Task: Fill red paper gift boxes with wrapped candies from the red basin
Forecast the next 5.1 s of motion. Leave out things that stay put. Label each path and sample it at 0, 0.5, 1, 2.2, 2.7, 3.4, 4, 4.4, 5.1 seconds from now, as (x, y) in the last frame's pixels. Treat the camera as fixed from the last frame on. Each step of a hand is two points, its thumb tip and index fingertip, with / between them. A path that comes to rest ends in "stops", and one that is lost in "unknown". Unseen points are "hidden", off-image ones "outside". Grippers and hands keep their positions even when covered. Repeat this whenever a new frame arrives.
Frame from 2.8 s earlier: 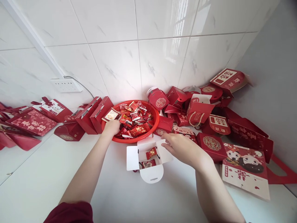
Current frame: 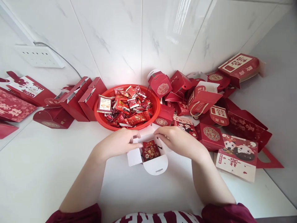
red gift box with dark red cord handles: (151, 152) (151, 152) (152, 161) (152, 154) (152, 164) (154, 171) (149, 162) (111, 162) (42, 140)
left hand: (140, 145)/(139, 143) (132, 160)/(134, 150) (136, 152)/(138, 145) (138, 171)/(138, 164) (143, 155)/(140, 139) (152, 189)/(149, 155) (139, 163)/(147, 148) (115, 164)/(117, 146) (48, 128)/(30, 126)
right hand: (162, 135)/(157, 139) (180, 138)/(176, 128) (170, 175)/(165, 172) (175, 149)/(171, 153) (178, 175)/(164, 150) (159, 164)/(158, 144) (148, 178)/(144, 162) (148, 185)/(139, 181) (152, 174)/(145, 174)

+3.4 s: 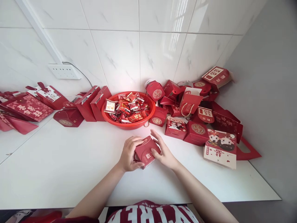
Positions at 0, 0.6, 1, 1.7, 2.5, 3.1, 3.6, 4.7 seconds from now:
red gift box with dark red cord handles: (147, 152) (144, 148) (115, 147) (61, 133) (62, 131) (63, 130) (61, 130) (58, 125)
left hand: (145, 165)/(144, 142) (136, 148)/(143, 137) (117, 150)/(119, 136) (66, 124)/(53, 122) (72, 120)/(51, 118) (70, 119)/(54, 118) (71, 121)/(54, 117) (151, 153)/(157, 141)
right hand: (152, 149)/(151, 133) (143, 159)/(140, 147) (143, 165)/(136, 161) (147, 159)/(141, 159) (147, 155)/(141, 156) (147, 153)/(141, 154) (147, 155)/(141, 156) (187, 96)/(195, 89)

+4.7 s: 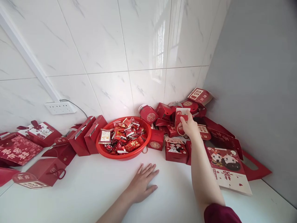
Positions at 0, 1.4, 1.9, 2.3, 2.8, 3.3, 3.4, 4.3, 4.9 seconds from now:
red gift box with tan cord handles: (183, 121) (153, 180) (159, 185) (155, 181) (151, 175) (150, 175) (151, 176) (150, 186) (147, 179)
left hand: (157, 189)/(161, 171) (149, 179)/(149, 178) (156, 201)/(154, 193) (154, 198)/(149, 195) (149, 200)/(144, 187) (153, 206)/(144, 189) (153, 205)/(145, 191) (153, 211)/(138, 165) (145, 196)/(138, 161)
right hand: (181, 118)/(187, 110) (153, 160)/(150, 159) (153, 163)/(153, 164) (149, 163)/(143, 166) (164, 175)/(164, 181) (163, 182)/(158, 180) (162, 184)/(161, 186) (158, 186)/(153, 163) (160, 183)/(152, 159)

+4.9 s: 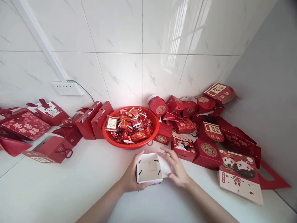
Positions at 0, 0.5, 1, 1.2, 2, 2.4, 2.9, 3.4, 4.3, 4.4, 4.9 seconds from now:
red candy with white and black label: hidden hidden hidden (147, 122) (141, 170) stops
red and gold candy with cartoon face: hidden hidden hidden hidden hidden hidden hidden hidden (143, 117) (144, 117) (162, 143)
left hand: (149, 187)/(144, 152) (147, 197)/(144, 157) (146, 198)/(144, 158) (146, 195)/(144, 157) (148, 194)/(145, 158) (148, 195)/(145, 158) (148, 195)/(146, 158) (148, 195)/(146, 158) (149, 194)/(146, 158) (148, 193)/(146, 158) (151, 186)/(146, 154)
right hand: (167, 177)/(159, 152) (143, 121)/(144, 122) (145, 120)/(144, 121) (150, 121)/(148, 122) (150, 135)/(146, 139) (143, 123)/(144, 119) (145, 126)/(146, 120) (145, 123)/(146, 119) (142, 114)/(142, 116) (141, 113)/(142, 116) (158, 132)/(153, 136)

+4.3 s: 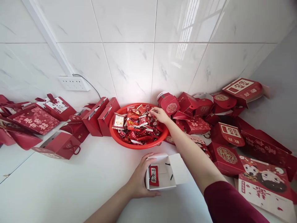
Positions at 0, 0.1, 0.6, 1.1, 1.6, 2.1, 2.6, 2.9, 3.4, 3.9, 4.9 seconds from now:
red and gold candy with cartoon face: (151, 114) (153, 114) (176, 149) (172, 159) (157, 180) stops
small red candy with white emblem: hidden hidden hidden hidden hidden hidden hidden (153, 119) (167, 142) (171, 153) (159, 177)
left hand: (160, 199)/(157, 160) (160, 198)/(157, 160) (162, 191)/(156, 156) (160, 187)/(152, 156) (161, 189)/(154, 155) (157, 188)/(153, 154) (157, 190)/(152, 155) (157, 190)/(152, 155) (158, 189)/(148, 159) (158, 195)/(153, 163) (160, 195)/(156, 156)
right hand: (150, 111)/(150, 113) (151, 110)/(151, 113) (174, 134)/(166, 138) (175, 167)/(169, 159) (179, 152)/(170, 154) (152, 119)/(152, 118) (149, 122)/(149, 120) (151, 120)/(150, 119) (164, 144)/(159, 138) (171, 146)/(162, 147) (161, 156)/(160, 159)

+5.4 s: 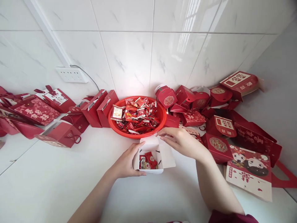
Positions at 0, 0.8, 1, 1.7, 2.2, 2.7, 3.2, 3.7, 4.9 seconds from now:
red gift box with tan cord handles: (151, 157) (147, 163) (152, 170) (152, 167) (152, 167) (152, 164) (155, 172) (155, 173) (85, 172)
left hand: (146, 177)/(144, 142) (133, 159)/(133, 159) (135, 174)/(135, 170) (125, 170)/(130, 153) (138, 176)/(146, 161) unknown
right hand: (163, 138)/(158, 139) (165, 151)/(163, 140) (177, 163)/(171, 155) (178, 156)/(178, 154) (159, 196)/(158, 160) (159, 167)/(162, 146) (164, 168)/(158, 164) (164, 172)/(157, 160) (168, 171)/(160, 168)

